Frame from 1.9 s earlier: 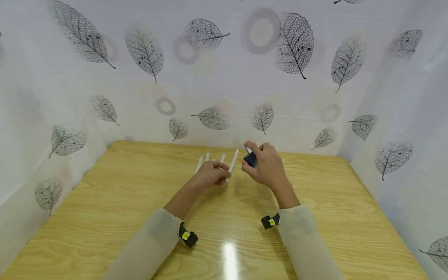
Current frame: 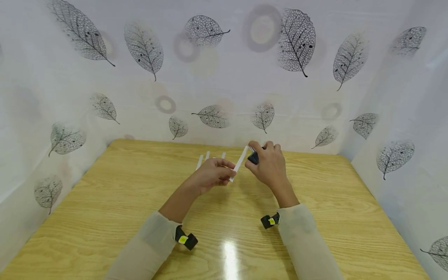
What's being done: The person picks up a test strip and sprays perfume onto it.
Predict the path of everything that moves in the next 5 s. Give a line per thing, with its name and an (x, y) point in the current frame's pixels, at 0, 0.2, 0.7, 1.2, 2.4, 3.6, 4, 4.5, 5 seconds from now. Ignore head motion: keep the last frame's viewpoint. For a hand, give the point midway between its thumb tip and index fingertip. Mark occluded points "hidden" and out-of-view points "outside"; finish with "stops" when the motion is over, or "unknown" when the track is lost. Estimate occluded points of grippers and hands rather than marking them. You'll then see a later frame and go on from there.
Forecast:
white paper test strip: (239, 162) (239, 162) (238, 161) (238, 161) (236, 161) (230, 164) (230, 166) (230, 169) (230, 170)
left hand: (235, 171) (235, 170) (234, 170) (234, 169) (233, 170) (228, 170) (228, 172) (229, 176) (229, 180)

